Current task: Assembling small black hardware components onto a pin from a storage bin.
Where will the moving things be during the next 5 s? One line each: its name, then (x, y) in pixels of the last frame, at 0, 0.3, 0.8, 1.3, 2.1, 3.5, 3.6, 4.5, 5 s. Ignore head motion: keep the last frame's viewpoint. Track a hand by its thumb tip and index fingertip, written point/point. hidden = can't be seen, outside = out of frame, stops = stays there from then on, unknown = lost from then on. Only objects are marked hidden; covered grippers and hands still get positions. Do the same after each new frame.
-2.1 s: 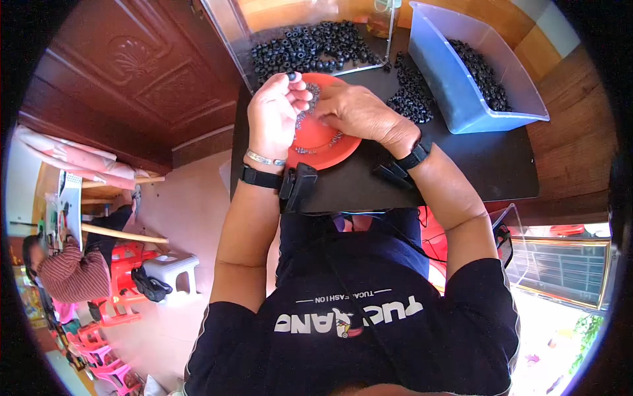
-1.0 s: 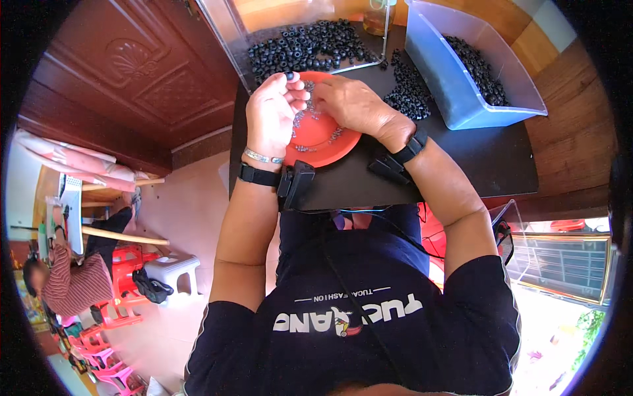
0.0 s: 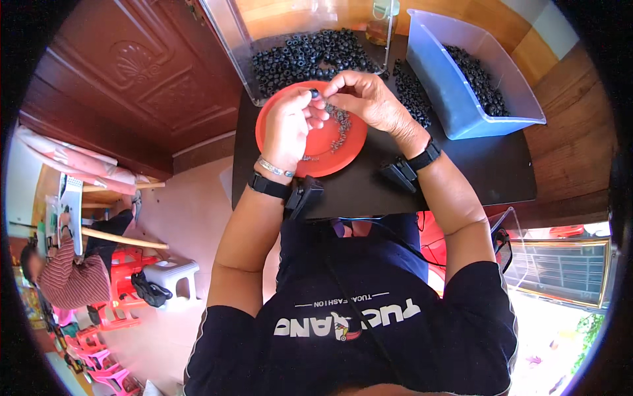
black plastic ring housing: (315, 94) (321, 97) (325, 102) (319, 97) (318, 91) (320, 93) (320, 93) (328, 95) (332, 98)
left hand: (305, 94)/(316, 97) (312, 97)/(321, 100) (318, 100)/(326, 102) (308, 95)/(324, 98) (306, 89)/(319, 95) (305, 92)/(324, 96) (304, 91)/(323, 95) (317, 94)/(326, 96) (321, 97)/(330, 98)
right hand: (330, 102)/(326, 97) (335, 95)/(330, 91) (330, 100)/(328, 95) (327, 101)/(320, 96) (386, 101)/(385, 99) (334, 93)/(328, 88) stops

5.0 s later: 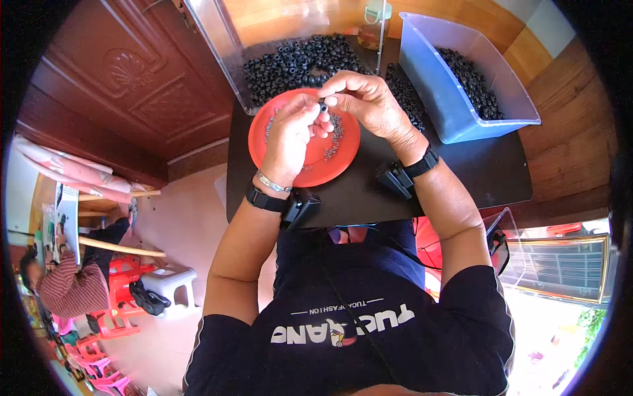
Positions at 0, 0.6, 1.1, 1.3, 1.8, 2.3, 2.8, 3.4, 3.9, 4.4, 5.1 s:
left hand: (312, 106)/(321, 107) (306, 104)/(316, 102) (308, 103)/(319, 102) (304, 105)/(316, 108) (308, 103)/(319, 107) (305, 104)/(324, 99) (302, 101)/(323, 92) (307, 99)/(318, 96) (301, 102)/(316, 104) stops
right hand: (330, 101)/(321, 96) (320, 117)/(311, 95) (321, 117)/(314, 97) (322, 119)/(314, 98) (326, 122)/(316, 95) (321, 123)/(311, 98) (315, 114)/(311, 99) (320, 117)/(317, 95) (314, 116)/(317, 101) (477, 35)/(483, 16) (388, 68)/(385, 67)

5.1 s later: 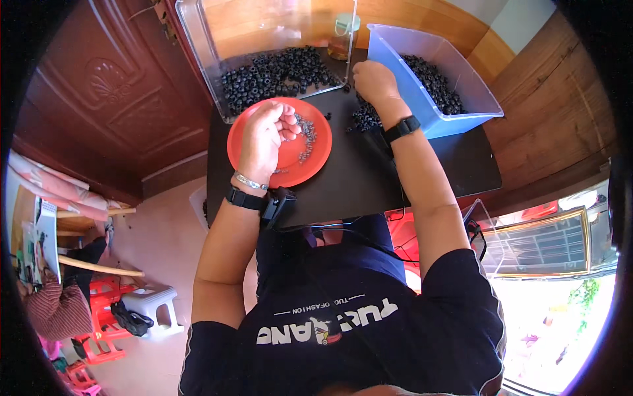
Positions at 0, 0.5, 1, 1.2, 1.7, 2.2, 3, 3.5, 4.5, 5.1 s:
black plastic ring housing: (346, 89) (349, 91) (305, 107) (302, 112) (302, 109) (305, 108) (266, 98) (293, 108) (297, 108) (285, 101)
left hand: (275, 106)/(287, 113) (281, 106)/(290, 113) (285, 109)/(297, 111) (289, 109)/(300, 112) (287, 111)/(300, 111) (288, 109)/(302, 111) (253, 98)/(265, 102) (280, 109)/(289, 112) (279, 107)/(295, 108) (265, 102)/(282, 106)
right hand: (356, 77)/(354, 76) (354, 93)/(357, 87) (309, 116)/(300, 88) (306, 123)/(296, 94) (303, 124)/(301, 106) (305, 121)/(300, 106) (292, 144)/(287, 139) (311, 94)/(307, 87) (298, 119)/(296, 109) (353, 78)/(354, 74)

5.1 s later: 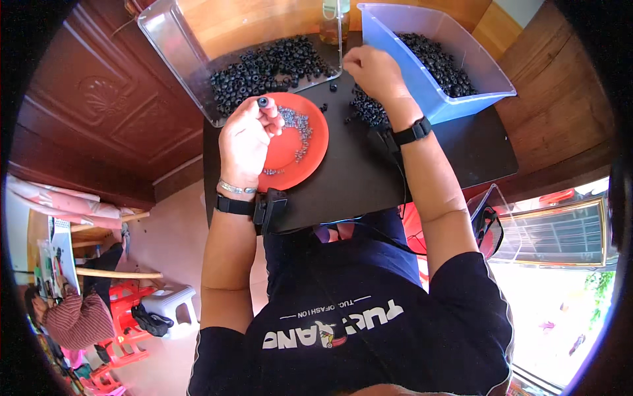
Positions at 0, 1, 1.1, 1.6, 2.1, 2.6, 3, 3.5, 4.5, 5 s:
black plastic ring housing: (263, 102) (283, 108) (284, 109) (286, 109) (283, 109) (290, 111) (288, 112) (290, 112) (288, 114) (285, 115)
small black cap: hidden (301, 98) (293, 104) (294, 103) (293, 99) (295, 96) (288, 106) (291, 105) (287, 107) (284, 107)
left hand: (249, 102)/(268, 104) (267, 109)/(283, 111) (267, 109)/(285, 111) (269, 110)/(285, 109) (271, 110)/(285, 108) (284, 112)/(292, 111) (283, 112)/(291, 111) (282, 110)/(293, 112) (276, 111)/(291, 112) (272, 110)/(290, 111)
right hand: (346, 64)/(346, 59) (304, 104)/(300, 95) (299, 109)/(294, 100) (299, 106)/(294, 98) (299, 107)/(294, 96) (301, 102)/(296, 92) (296, 110)/(288, 102) (297, 105)/(291, 100) (296, 112)/(289, 103) (295, 118)/(285, 103)

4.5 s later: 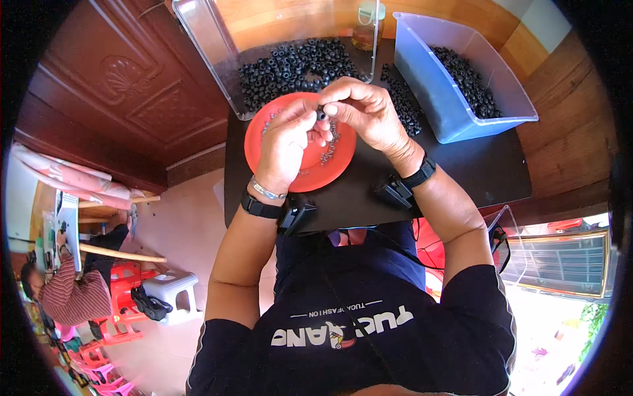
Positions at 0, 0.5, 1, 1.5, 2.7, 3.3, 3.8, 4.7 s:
black plastic ring housing: hidden hidden hidden hidden hidden (363, 95) (360, 95) (316, 109)
left hand: (308, 110)/(323, 113) (304, 109)/(322, 112) (310, 111)/(325, 114) (307, 110)/(324, 109) (305, 108)/(321, 110) (296, 106)/(309, 111) (297, 105)/(311, 111) (310, 111)/(324, 105)
right hand: (329, 113)/(323, 104) (327, 120)/(319, 104) (329, 111)/(322, 102) (328, 109)/(317, 102) (320, 119)/(323, 103) (415, 41)/(417, 28) (360, 98)/(357, 89) (323, 117)/(315, 101)

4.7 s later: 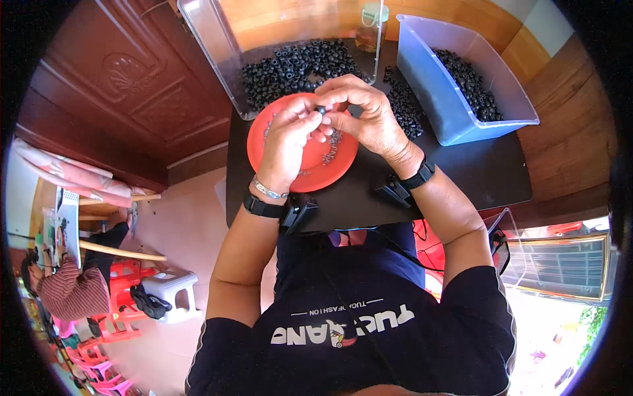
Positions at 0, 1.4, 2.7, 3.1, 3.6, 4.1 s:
black plastic ring housing: (320, 110) (314, 108) (300, 104) (318, 113) (323, 116) (317, 113)
left hand: (314, 111)/(328, 106) (302, 108)/(318, 108) (292, 105)/(307, 103) (309, 111)/(322, 112) (314, 115)/(324, 115) (307, 111)/(321, 111)
right hand: (326, 118)/(320, 101) (336, 104)/(331, 97) (334, 107)/(327, 101) (336, 106)/(330, 94) (335, 111)/(328, 102) (327, 119)/(325, 106)

